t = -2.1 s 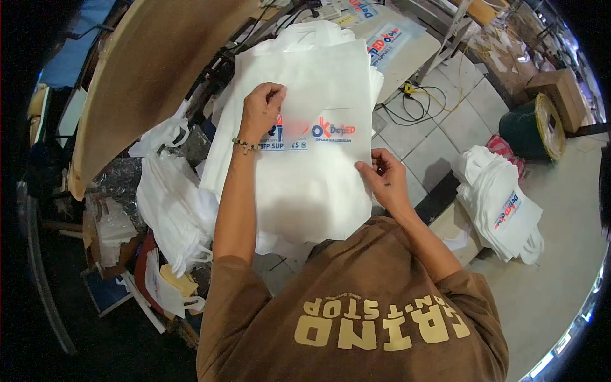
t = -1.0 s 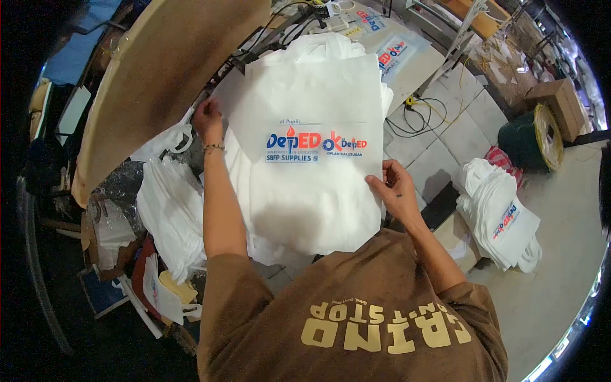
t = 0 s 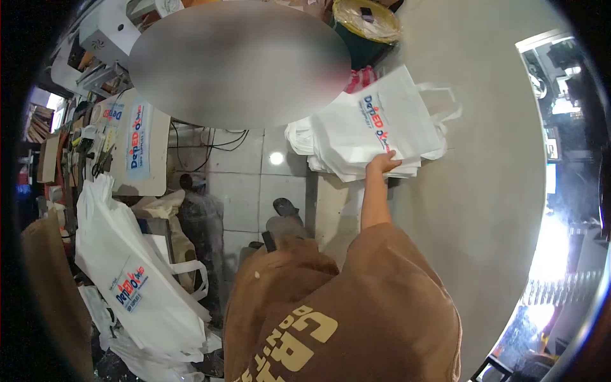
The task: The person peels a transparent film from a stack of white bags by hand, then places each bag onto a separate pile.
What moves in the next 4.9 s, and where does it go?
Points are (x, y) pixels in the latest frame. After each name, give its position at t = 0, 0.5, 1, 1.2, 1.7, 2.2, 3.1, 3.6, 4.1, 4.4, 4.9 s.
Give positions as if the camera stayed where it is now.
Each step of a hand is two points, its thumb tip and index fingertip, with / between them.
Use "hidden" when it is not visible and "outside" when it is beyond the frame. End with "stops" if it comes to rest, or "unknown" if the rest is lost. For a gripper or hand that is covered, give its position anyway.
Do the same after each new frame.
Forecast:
white printed tote bag: (368, 122) (368, 135) stops
white printed tote bag: (136, 288) (136, 288) (136, 288) (136, 288) (136, 288) (136, 288) (137, 287) (137, 286) (130, 294) (125, 301) (125, 301)
transparent film sheet: (132, 285) (132, 285) (132, 285) (132, 285) (132, 285) (132, 285) (124, 275) (116, 280) (109, 293) (113, 290) (132, 276)
left hand: (197, 367)/(187, 363) (232, 350)/(227, 347) (242, 351)/(243, 349) (189, 344)/(191, 344) (154, 291)/(140, 282) (152, 287)/(144, 282) (99, 268)/(100, 268) (89, 275)/(90, 275) (95, 319)/(95, 317) (94, 320)/(94, 312) (106, 289)/(97, 286)
right hand: (396, 148)/(399, 157) (375, 160)/(384, 172) (359, 150)/(362, 159) (232, 189)/(235, 190) (167, 282)/(162, 266) (162, 283)/(156, 259) (160, 281)/(161, 267) (162, 278)/(165, 268) (159, 277)/(161, 266) (148, 298)/(138, 283) (167, 309)/(148, 292)

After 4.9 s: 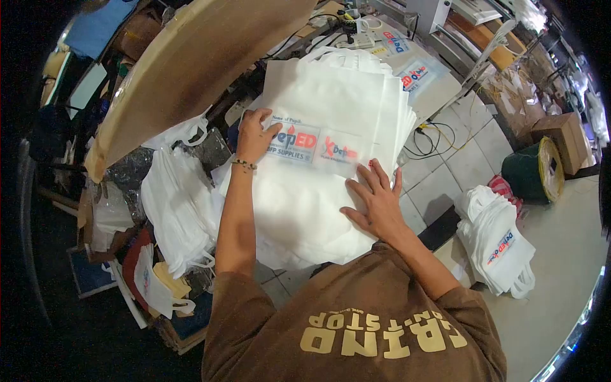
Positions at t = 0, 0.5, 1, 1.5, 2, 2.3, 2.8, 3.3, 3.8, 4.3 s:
white printed tote bag: (313, 159) (313, 159) (313, 159) (313, 159) (313, 159) (313, 159) (320, 160) (421, 162) (530, 238) (502, 248)
transparent film sheet: (310, 148) (311, 147) (316, 155) (325, 159) hidden hidden hidden hidden hidden hidden
left hand: (276, 124)/(268, 111) (280, 130)/(280, 129) (283, 173)/(285, 172) (304, 206)/(301, 183) (332, 169)/(327, 138) (331, 171)/(325, 142) (330, 171)/(322, 143) (303, 163)/(301, 140) (361, 178)/(355, 156) (365, 185)/(354, 160)

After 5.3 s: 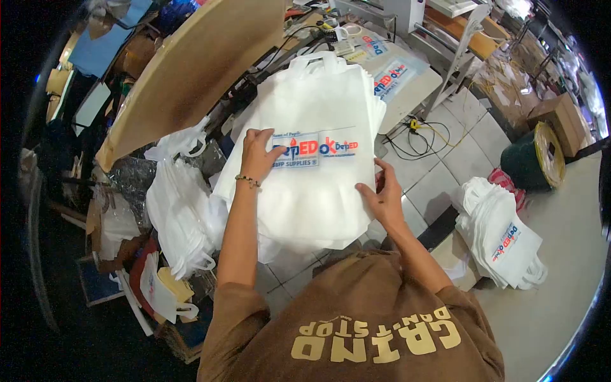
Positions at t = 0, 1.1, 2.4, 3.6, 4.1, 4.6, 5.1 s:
white printed tote bag: (313, 158) (315, 157) (301, 167) (142, 291) (159, 284) stops
left hand: (282, 147)/(271, 129) (289, 156)/(289, 150) (253, 168)/(242, 167) (147, 292)/(154, 290) (282, 144)/(272, 127) (305, 141)/(298, 115) (306, 142)/(303, 117)
right hand: (360, 184)/(376, 160) (367, 177)/(373, 175) (342, 167)/(337, 145) (365, 151)/(373, 120) (379, 154)/(398, 128) (389, 156)/(400, 138) (391, 154)/(400, 140)

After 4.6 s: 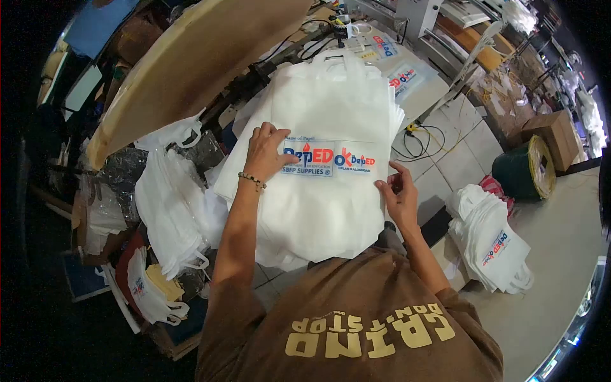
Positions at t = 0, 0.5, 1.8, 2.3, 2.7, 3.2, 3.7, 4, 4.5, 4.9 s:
transparent film sheet: (328, 159) (328, 159) (328, 159) (331, 162) (327, 152) (324, 153) (334, 162) (334, 162) (326, 151) (324, 147)
left hand: (293, 158)/(287, 130) (294, 160)/(293, 132) (371, 185)/(370, 162) (361, 165)/(357, 161) (333, 131)/(330, 136) (328, 126)/(325, 130) (307, 141)/(301, 131) (348, 183)/(346, 156) (324, 161)/(322, 163) (321, 162)/(321, 166)
right hand: (378, 180)/(392, 162) (381, 179)/(391, 163) (389, 176)/(390, 173) (380, 182)/(390, 161) (381, 186)/(379, 170) (383, 188)/(380, 171) (389, 176)/(390, 165) (390, 171)/(389, 161) (377, 180)/(375, 169) (358, 173)/(347, 159)

